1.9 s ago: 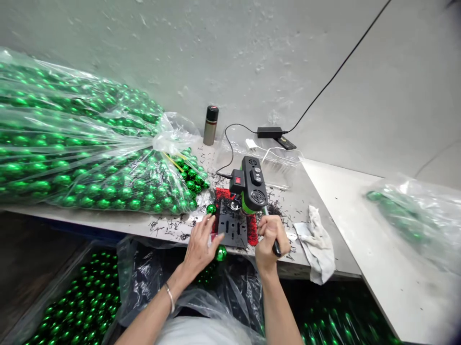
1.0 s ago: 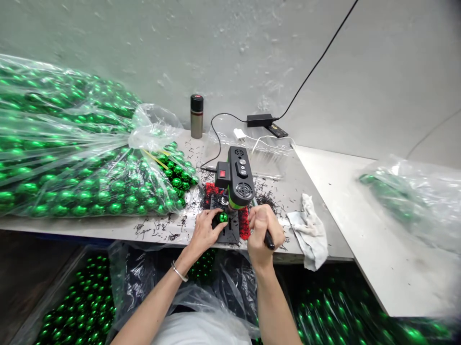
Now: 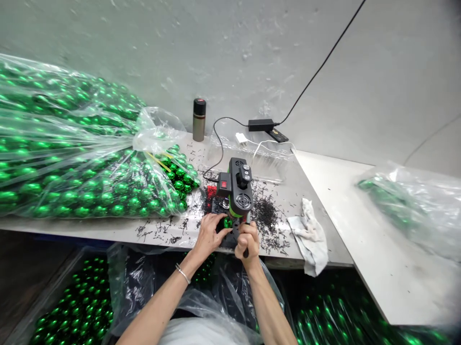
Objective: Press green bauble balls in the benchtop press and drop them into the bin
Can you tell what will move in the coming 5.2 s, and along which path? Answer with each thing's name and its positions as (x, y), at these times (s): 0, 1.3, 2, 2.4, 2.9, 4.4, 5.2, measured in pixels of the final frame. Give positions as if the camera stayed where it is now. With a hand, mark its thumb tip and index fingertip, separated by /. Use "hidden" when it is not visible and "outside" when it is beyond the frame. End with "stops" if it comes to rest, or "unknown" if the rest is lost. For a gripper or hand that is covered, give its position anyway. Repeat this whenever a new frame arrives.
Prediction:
black press lever handle: (246, 247) (262, 240) (269, 234) (257, 247) (243, 246) (261, 242) (260, 245)
green bauble ball: hidden (201, 199) (226, 222) (227, 221) (227, 221) hidden hidden
green bauble ball: hidden hidden hidden hidden hidden (196, 196) (226, 220)
left hand: (229, 225)/(228, 215) (199, 193)/(202, 190) (229, 225)/(229, 215) (229, 224)/(227, 215) (229, 225)/(228, 215) (195, 194)/(198, 186) (228, 223)/(228, 213)
right hand: (244, 238)/(238, 242) (259, 223)/(249, 236) (264, 213)/(256, 230) (253, 231)/(245, 240) (243, 238)/(237, 241) (258, 225)/(248, 240) (256, 227)/(247, 241)

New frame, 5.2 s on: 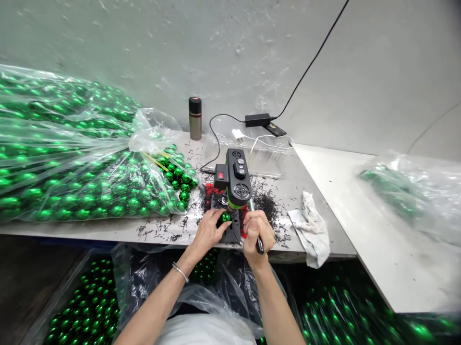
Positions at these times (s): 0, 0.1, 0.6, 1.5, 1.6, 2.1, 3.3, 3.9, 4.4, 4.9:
black press lever handle: (258, 240) (257, 240) (251, 244) (245, 242) (247, 242) (259, 240) (257, 239) (263, 225) stops
green bauble ball: (225, 218) (225, 218) (227, 219) (227, 220) (228, 220) (220, 248) hidden hidden hidden hidden
green bauble ball: hidden hidden hidden hidden hidden hidden (203, 208) (265, 287) hidden hidden
left hand: (227, 221)/(227, 211) (228, 221)/(227, 211) (230, 222)/(227, 213) (229, 223)/(227, 213) (230, 223)/(227, 213) (223, 248)/(221, 227) (207, 210)/(204, 199) (272, 312)/(273, 265) (187, 188)/(189, 183) (190, 181)/(189, 175)
right hand: (252, 222)/(244, 236) (251, 223)/(244, 236) (248, 232)/(239, 239) (245, 234)/(237, 238) (244, 234)/(237, 239) (255, 221)/(246, 237) (249, 222)/(243, 229) (275, 285)/(267, 270) unknown

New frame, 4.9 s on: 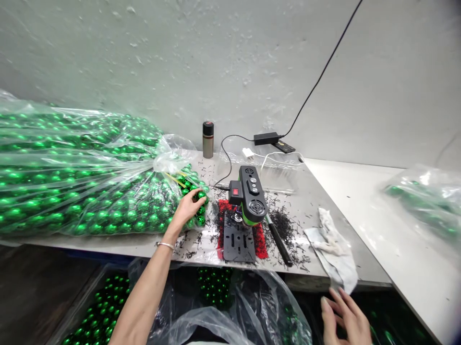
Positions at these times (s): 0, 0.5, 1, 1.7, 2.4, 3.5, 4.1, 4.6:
black press lever handle: (280, 244) (280, 244) (280, 244) (282, 247) (266, 262) (284, 251) (282, 253) (281, 255)
green bauble ball: (200, 196) (222, 233) (226, 234) (240, 235) (242, 236) hidden hidden hidden
green bauble ball: hidden hidden hidden hidden hidden (200, 210) (227, 229) (240, 236)
left hand: (205, 198)/(204, 192) (219, 228)/(222, 227) (224, 233)/(223, 228) (244, 240)/(242, 231) (245, 242)/(243, 232) (210, 222)/(211, 220) (231, 230)/(230, 223) (242, 239)/(240, 230)
right hand: (317, 302)/(321, 288) (283, 255)/(283, 240) (276, 251)/(283, 235) (273, 252)/(278, 233) (264, 250)/(255, 253) (275, 239)/(266, 242) (273, 240)/(265, 243) (272, 243)/(264, 249)

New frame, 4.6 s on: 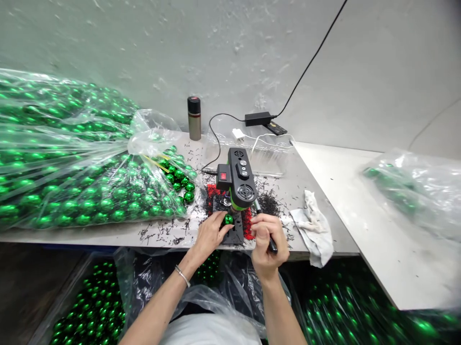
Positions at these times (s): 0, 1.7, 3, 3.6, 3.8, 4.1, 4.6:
black press lever handle: (269, 239) (264, 242) (255, 247) (254, 246) (248, 247) (272, 233) (266, 238)
left hand: (230, 223)/(229, 214) (196, 192)/(198, 194) (232, 223)/(229, 214) (232, 223)/(230, 214) (231, 222)/(230, 214) (229, 227)/(227, 216) (193, 196)/(196, 194)
right hand: (260, 227)/(252, 233) (260, 225)/(253, 242) (252, 236)/(246, 245) (252, 240)/(243, 244) (248, 238)/(241, 244) (265, 217)/(254, 230) (261, 220)/(251, 235)

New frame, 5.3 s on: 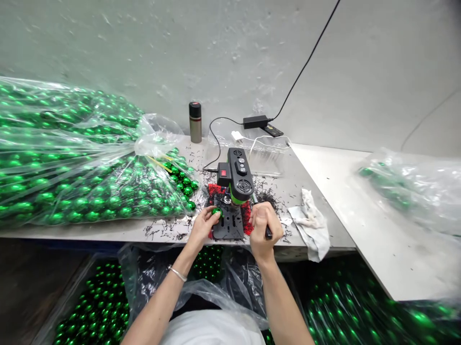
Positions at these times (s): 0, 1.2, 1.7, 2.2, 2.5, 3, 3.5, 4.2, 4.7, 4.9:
black press lever handle: (265, 226) (263, 231) (264, 229) (264, 229) (264, 230) (263, 230) (262, 232) (262, 233) (254, 239) (254, 239)
green bauble ball: (216, 212) (214, 225) (195, 239) (196, 238) (198, 239) (214, 214) (228, 213) stops
left hand: (220, 212)/(217, 208) (218, 232)/(216, 219) (190, 235)/(205, 234) (194, 233)/(207, 234) (194, 234)/(208, 236) (216, 216)/(213, 211) (229, 220)/(227, 210) (234, 220)/(232, 210) stops
right hand: (259, 210)/(253, 227) (257, 217)/(251, 231) (259, 213)/(252, 229) (258, 214)/(252, 229) (258, 214)/(251, 227) (257, 215)/(250, 230) (256, 216)/(249, 229) (256, 218)/(250, 231) (252, 229)/(244, 237) (253, 230)/(244, 237)

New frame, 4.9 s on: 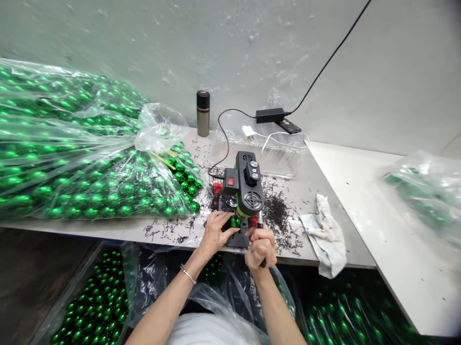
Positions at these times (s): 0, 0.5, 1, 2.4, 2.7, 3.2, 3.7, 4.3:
black press lever handle: (261, 255) (268, 254) (274, 252) (281, 248) (280, 248) (266, 255) (258, 252) (276, 251)
green bauble ball: (236, 222) (233, 223) (215, 275) hidden hidden hidden hidden hidden
green bauble ball: hidden hidden hidden (225, 218) (232, 220) (235, 221) (234, 221) (223, 240)
left hand: (239, 228)/(237, 216) (239, 227)/(237, 215) (199, 197)/(201, 192) (232, 221)/(228, 211) (236, 224)/(233, 213) (239, 227)/(237, 215) (239, 227)/(237, 216) (218, 232)/(214, 213)
right hand: (261, 246)/(250, 250) (267, 240)/(257, 252) (268, 233)/(261, 251) (272, 225)/(266, 245) (271, 227)/(264, 247) (262, 240)/(255, 251) (256, 245)/(247, 249) (275, 228)/(263, 246)

